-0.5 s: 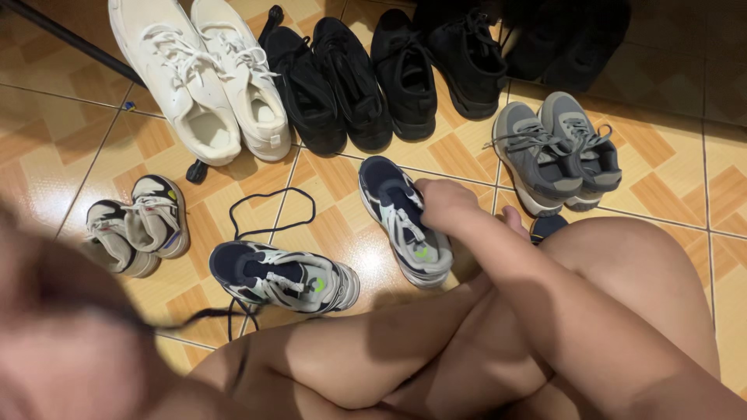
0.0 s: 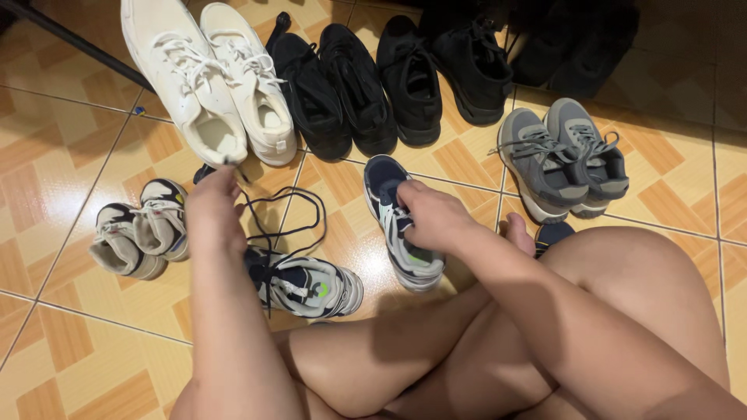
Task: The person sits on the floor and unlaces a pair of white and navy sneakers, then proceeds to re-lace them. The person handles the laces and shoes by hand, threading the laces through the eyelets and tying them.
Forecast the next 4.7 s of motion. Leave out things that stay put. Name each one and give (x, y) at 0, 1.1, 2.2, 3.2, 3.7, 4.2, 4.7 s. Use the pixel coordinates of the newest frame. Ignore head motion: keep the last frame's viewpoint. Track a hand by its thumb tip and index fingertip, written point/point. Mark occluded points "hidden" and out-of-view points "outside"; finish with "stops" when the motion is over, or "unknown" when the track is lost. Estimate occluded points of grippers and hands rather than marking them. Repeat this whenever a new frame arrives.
white and navy sneaker: (402, 224) (413, 238) (413, 238) (413, 238) (426, 232) (418, 221) (428, 235)
white and navy sneaker: (301, 285) (301, 285) (301, 285) (360, 239) (373, 236) (369, 235) (384, 252)
navy shoelaces: (274, 222) (273, 216) (630, 168) (458, 195) (478, 187) stops
left hand: (227, 170)/(232, 168) (396, 195)/(408, 198) (326, 214)/(309, 209) (408, 248)/(385, 230) (411, 225)/(394, 215) (414, 246)/(400, 223) (390, 192)/(385, 192)
right hand: (412, 230)/(404, 204) (368, 245)/(361, 172) (683, 57)/(679, 51) (461, 176)/(450, 152) (431, 249)/(410, 201) (426, 272)/(404, 233) (424, 222)/(410, 200)

